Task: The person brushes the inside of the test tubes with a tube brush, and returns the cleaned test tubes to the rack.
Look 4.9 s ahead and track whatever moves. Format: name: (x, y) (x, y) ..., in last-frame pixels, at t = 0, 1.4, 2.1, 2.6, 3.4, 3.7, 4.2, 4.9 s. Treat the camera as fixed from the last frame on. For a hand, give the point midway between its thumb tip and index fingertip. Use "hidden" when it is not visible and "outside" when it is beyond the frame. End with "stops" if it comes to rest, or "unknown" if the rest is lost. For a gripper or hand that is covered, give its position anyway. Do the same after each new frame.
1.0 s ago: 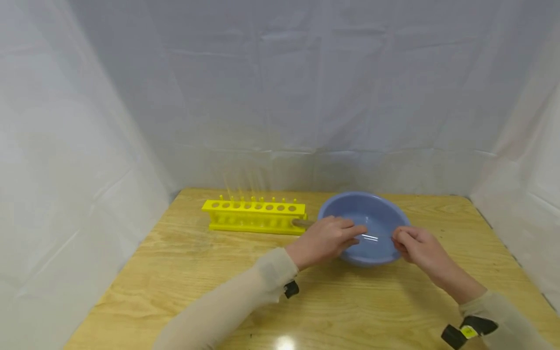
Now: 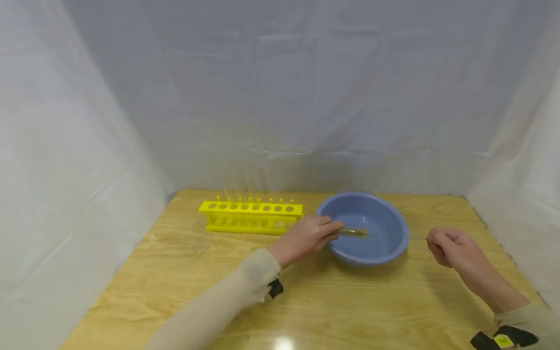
clear glass test tube: (315, 228) (302, 225) (304, 225) (315, 228) (320, 228) (322, 230) (325, 231) (310, 227)
wire-handled tube brush with brown bristles: (373, 233) (401, 231) (401, 235) (374, 234) (330, 229) (332, 231) (338, 232) (363, 232)
left hand: (333, 230) (322, 225) (324, 226) (334, 229) (341, 229) (340, 232) (343, 234) (328, 230)
right hand: (422, 237) (448, 239) (448, 243) (421, 238) (363, 233) (369, 235) (378, 237) (410, 236)

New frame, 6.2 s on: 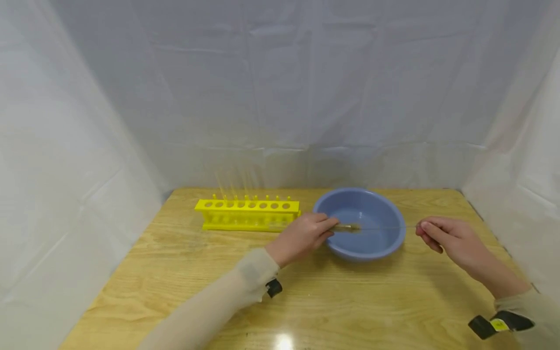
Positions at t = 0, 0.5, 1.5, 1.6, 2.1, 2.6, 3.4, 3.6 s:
clear glass test tube: (311, 227) (316, 227) (321, 227) (322, 227) (324, 228) (321, 229) (298, 227) (298, 227)
wire-handled tube brush with brown bristles: (365, 228) (335, 228) (332, 228) (333, 228) (337, 229) (345, 230) (387, 228) (389, 228)
left hand: (328, 227) (334, 228) (340, 227) (341, 228) (343, 230) (337, 229) (318, 225) (317, 225)
right hand: (408, 226) (373, 229) (375, 230) (375, 231) (381, 233) (394, 231) (439, 227) (442, 228)

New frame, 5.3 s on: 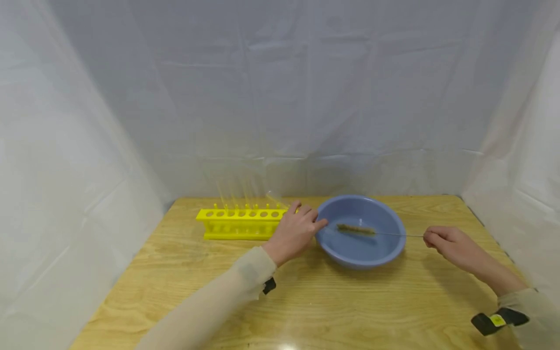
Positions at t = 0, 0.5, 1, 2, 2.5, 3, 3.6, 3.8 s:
clear glass test tube: (299, 213) (301, 208) (305, 205) (298, 212) (283, 201) (266, 191) (260, 184) (261, 185)
left hand: (312, 221) (314, 220) (315, 220) (311, 213) (297, 195) (276, 181) (262, 180) (260, 183)

